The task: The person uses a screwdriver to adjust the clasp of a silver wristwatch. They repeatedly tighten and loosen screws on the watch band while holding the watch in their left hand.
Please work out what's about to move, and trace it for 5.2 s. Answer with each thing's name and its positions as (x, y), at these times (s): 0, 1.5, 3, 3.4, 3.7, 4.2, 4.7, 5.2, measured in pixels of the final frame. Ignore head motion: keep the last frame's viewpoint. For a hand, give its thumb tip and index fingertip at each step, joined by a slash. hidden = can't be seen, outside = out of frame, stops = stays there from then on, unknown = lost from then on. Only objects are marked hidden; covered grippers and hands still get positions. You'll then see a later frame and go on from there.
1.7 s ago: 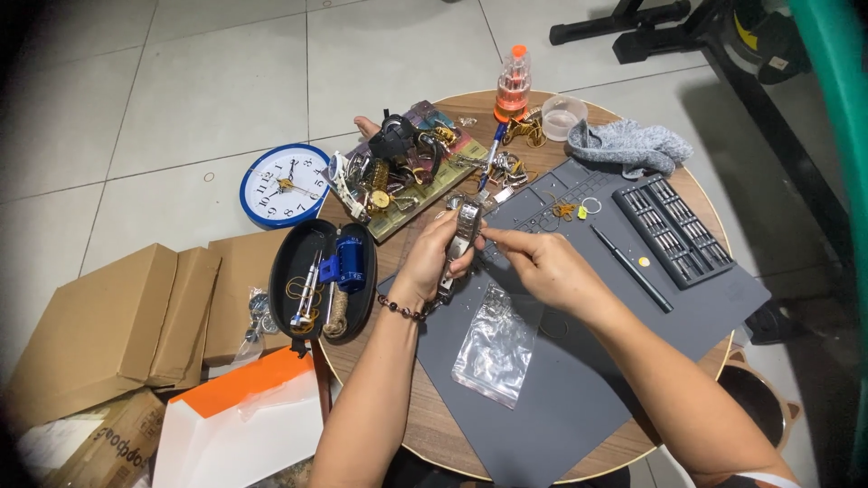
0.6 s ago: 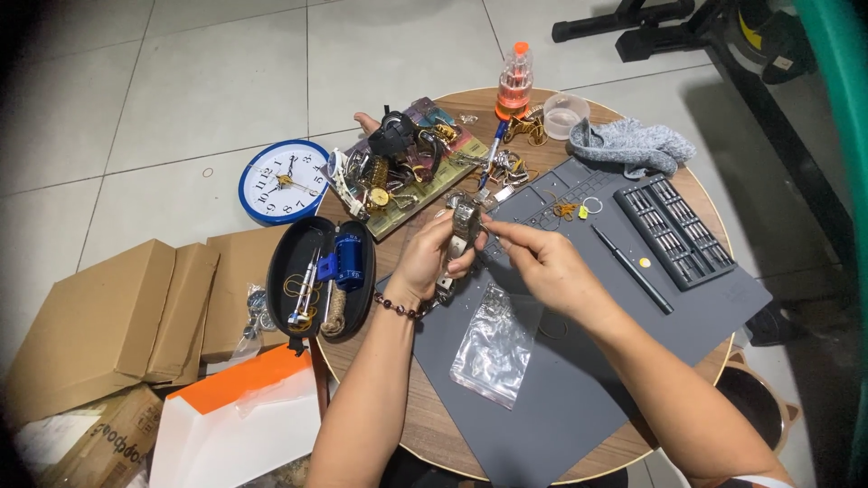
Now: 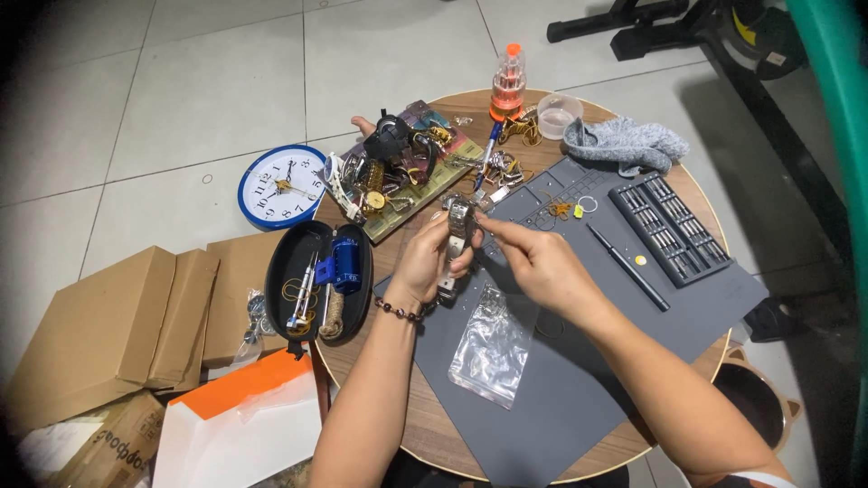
silver metal wristwatch: (457, 233) (495, 223) (503, 224) (496, 223) (495, 220) (497, 221) (533, 273) (483, 255)
small gray precision screwdriver: (490, 232) (510, 231) (517, 229) (522, 229) (518, 231) (544, 216) (526, 225) (497, 216)
left hand: (458, 217)/(480, 213) (485, 229)/(491, 203) (496, 241)/(500, 208) (485, 233)/(498, 208) (481, 232)/(494, 208) (481, 230)/(494, 206) (516, 261)/(543, 273) (489, 238)/(507, 233)
right hand: (506, 245)/(483, 223) (498, 237)/(486, 228) (509, 237)/(496, 235) (516, 237)/(499, 226) (508, 236)/(491, 224) (508, 223)/(523, 200) (517, 255)/(494, 241) (510, 227)/(489, 225)

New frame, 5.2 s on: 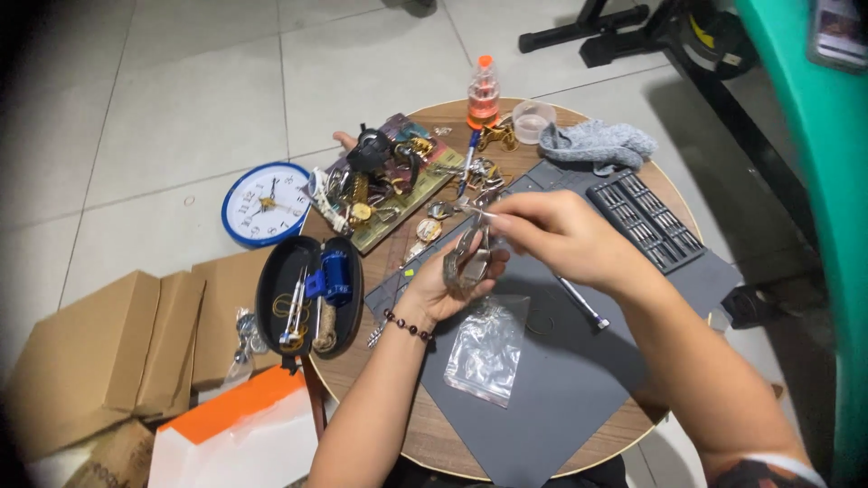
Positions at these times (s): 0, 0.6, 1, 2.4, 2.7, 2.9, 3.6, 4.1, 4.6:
silver metal wristwatch: (471, 255) (440, 231) stops
small gray precision screwdriver: (481, 213) (478, 253) (468, 255) stops
left hand: (476, 238)/(493, 232) (439, 212)/(463, 202) (441, 213)/(471, 211) (449, 221)/(473, 219) (449, 221)/(473, 220) (447, 219)/(472, 220) (444, 217)/(466, 216) stops
right hand: (494, 223)/(474, 222) (488, 258)/(467, 245) (488, 268)/(466, 254) (492, 264)/(469, 264) stops

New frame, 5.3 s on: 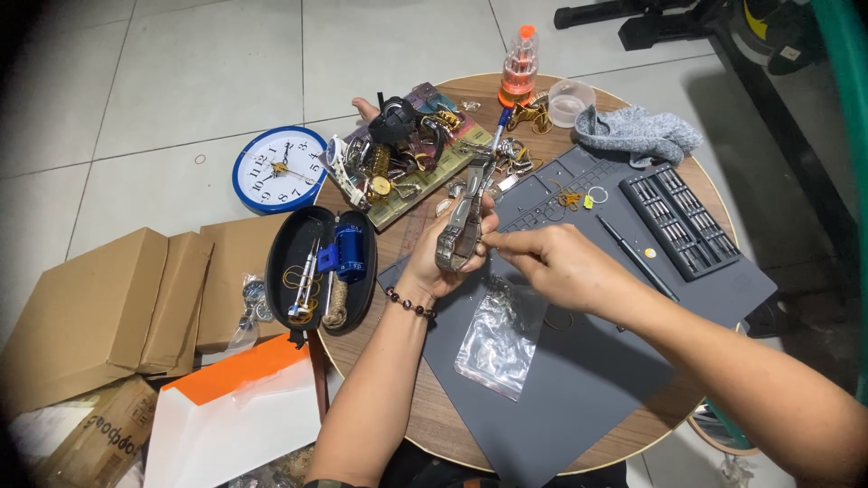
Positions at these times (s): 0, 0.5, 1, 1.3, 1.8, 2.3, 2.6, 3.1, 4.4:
left hand: (467, 200)/(491, 203) (464, 200)/(488, 201) (465, 202)/(491, 204) (467, 204)/(493, 204) (463, 200)/(490, 201) (466, 202)/(490, 199) (466, 203)/(483, 194) (468, 204)/(484, 197) (451, 193)/(467, 178)
right hand: (514, 256)/(490, 246) (508, 245)/(484, 230) (511, 250)/(489, 238) (511, 250)/(487, 238) (510, 250)/(485, 232) (509, 248)/(485, 231) (502, 244)/(477, 225) (508, 249)/(482, 228) (472, 248)/(481, 224)

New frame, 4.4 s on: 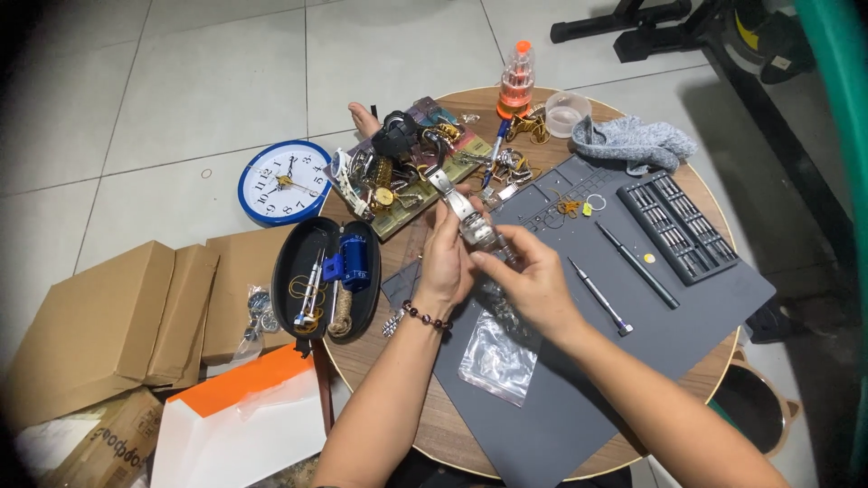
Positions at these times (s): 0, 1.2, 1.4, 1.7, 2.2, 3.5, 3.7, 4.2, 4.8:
small gray precision screwdriver: hidden (517, 181) (515, 201) (510, 218) (507, 221) (505, 220) (507, 225) stops
left hand: (451, 203)/(466, 188) (486, 216)/(510, 215) (473, 211)/(494, 203) stops
right hand: (473, 256)/(481, 232) (525, 187)/(512, 202) (529, 206)/(507, 198) (529, 227)/(507, 214) (531, 226)/(506, 218) (530, 230)/(503, 220) (531, 233)/(506, 222) stops

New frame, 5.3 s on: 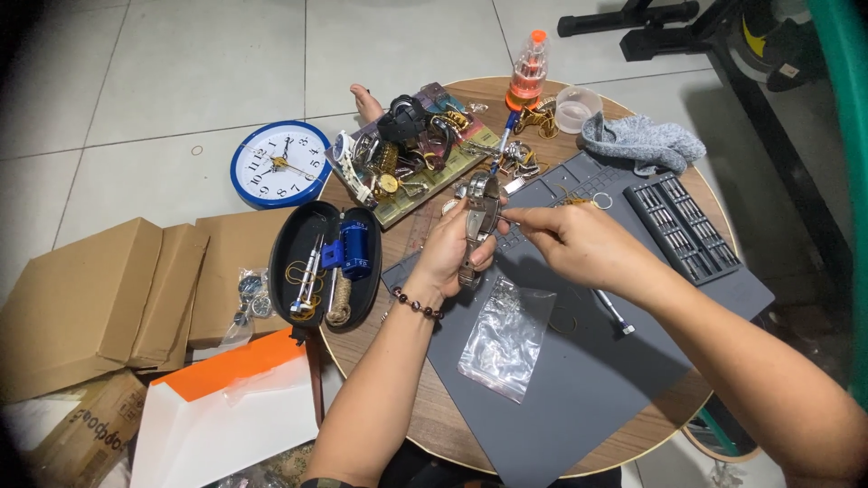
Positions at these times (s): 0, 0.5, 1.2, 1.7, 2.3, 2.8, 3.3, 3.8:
silver metal wristwatch: (479, 221) (471, 218) (467, 215) (469, 215) (470, 218) (479, 225) (462, 217) (457, 215)
small gray precision screwdriver: (513, 222) (502, 228) (496, 226) (499, 226) (527, 210) (526, 219) (618, 192) (588, 219)
left hand: (481, 210)/(500, 199) (473, 204)/(490, 190) (473, 204)/(492, 190) (474, 204)/(495, 192) (472, 203)/(494, 191) (485, 204)/(508, 200) (465, 196)/(494, 189) (460, 192)/(486, 188)
right hand: (535, 230)/(510, 218) (515, 238)/(495, 225) (510, 236)/(488, 217) (511, 240)/(490, 222) (513, 225)/(505, 200) (514, 221)/(508, 203) (614, 209)/(614, 195) (588, 233)/(602, 238)

